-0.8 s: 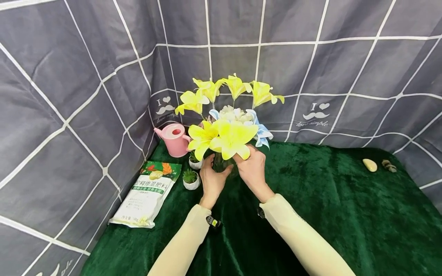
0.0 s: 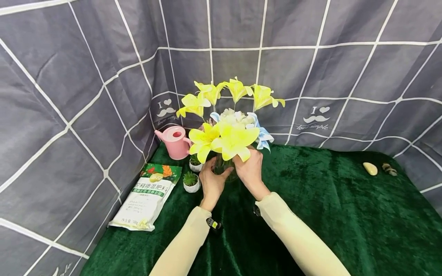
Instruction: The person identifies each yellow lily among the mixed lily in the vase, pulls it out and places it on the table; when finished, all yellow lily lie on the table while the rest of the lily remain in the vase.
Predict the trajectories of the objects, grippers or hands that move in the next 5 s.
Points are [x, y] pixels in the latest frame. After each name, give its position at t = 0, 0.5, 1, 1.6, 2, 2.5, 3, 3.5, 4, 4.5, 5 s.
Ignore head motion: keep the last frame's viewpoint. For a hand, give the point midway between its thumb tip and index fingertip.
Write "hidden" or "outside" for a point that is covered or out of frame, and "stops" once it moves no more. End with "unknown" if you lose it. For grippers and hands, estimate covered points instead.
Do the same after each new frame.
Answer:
yellow lily: [235, 142] [243, 137] [255, 130] [290, 131] [327, 135] [398, 136] [405, 134] [367, 144] [354, 156] stops
right hand: [235, 153] [238, 146] [243, 138] [269, 136] [298, 136] [356, 134] [377, 144] [364, 157] [355, 168] [354, 172] [351, 159]

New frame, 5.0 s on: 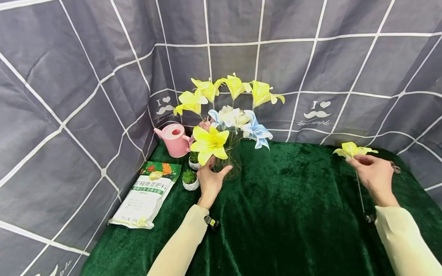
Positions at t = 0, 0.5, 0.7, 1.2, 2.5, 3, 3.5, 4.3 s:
yellow lily: [210, 143] [210, 143] [210, 143] [210, 144] [208, 144] [212, 141] [222, 133] [253, 128]
right hand: [353, 157] [269, 164] [242, 163] [223, 150] [221, 145] [226, 146] [229, 137] [246, 130]

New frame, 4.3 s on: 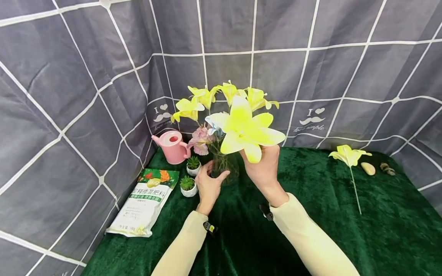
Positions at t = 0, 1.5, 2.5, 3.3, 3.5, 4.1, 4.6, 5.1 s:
yellow lily: [249, 133] [358, 135] [330, 156] [326, 159] stops
right hand: [241, 135] [344, 149] [333, 166] [330, 170] [330, 170] [331, 156] [302, 135] [266, 121]

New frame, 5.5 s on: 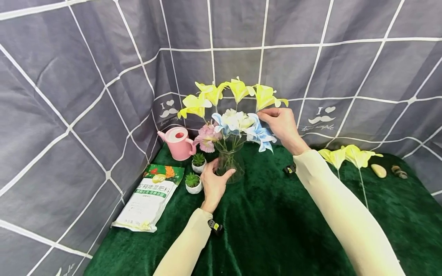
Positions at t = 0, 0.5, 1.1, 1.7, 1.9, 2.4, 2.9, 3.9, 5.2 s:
yellow lily: [265, 98] [265, 98] [270, 96] [283, 90] [289, 86] [311, 78] [296, 84] [290, 87] [337, 71]
right hand: [260, 113] [258, 113] [261, 112] [271, 105] [276, 101] [294, 93] [282, 100] [273, 102] [310, 86]

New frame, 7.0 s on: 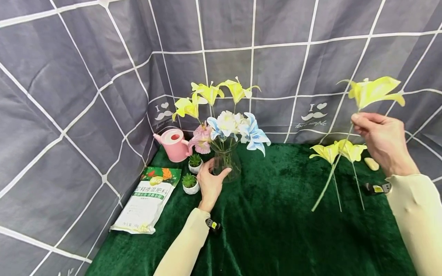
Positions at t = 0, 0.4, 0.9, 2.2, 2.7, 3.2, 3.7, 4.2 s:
yellow lily: [369, 94] [327, 124] [302, 141] [295, 143] stops
yellow lily: [238, 92] [238, 92] [238, 92] [238, 92] [238, 92] [238, 92] [238, 92] [245, 87]
right hand: [355, 116] [325, 141] [305, 157] [309, 145] [279, 111] [243, 106] [236, 109] [240, 103]

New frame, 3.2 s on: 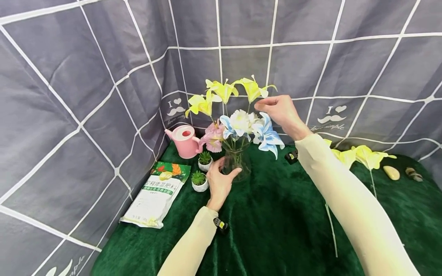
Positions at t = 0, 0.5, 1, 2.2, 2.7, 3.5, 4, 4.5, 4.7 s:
yellow lily: [253, 90] [253, 91] [261, 86] [292, 68] [287, 77] [323, 68] [360, 63] [364, 67] [385, 65]
right hand: [258, 105] [250, 108] [255, 102] [278, 85] [274, 93] [305, 84] [334, 81] [340, 84] [357, 83]

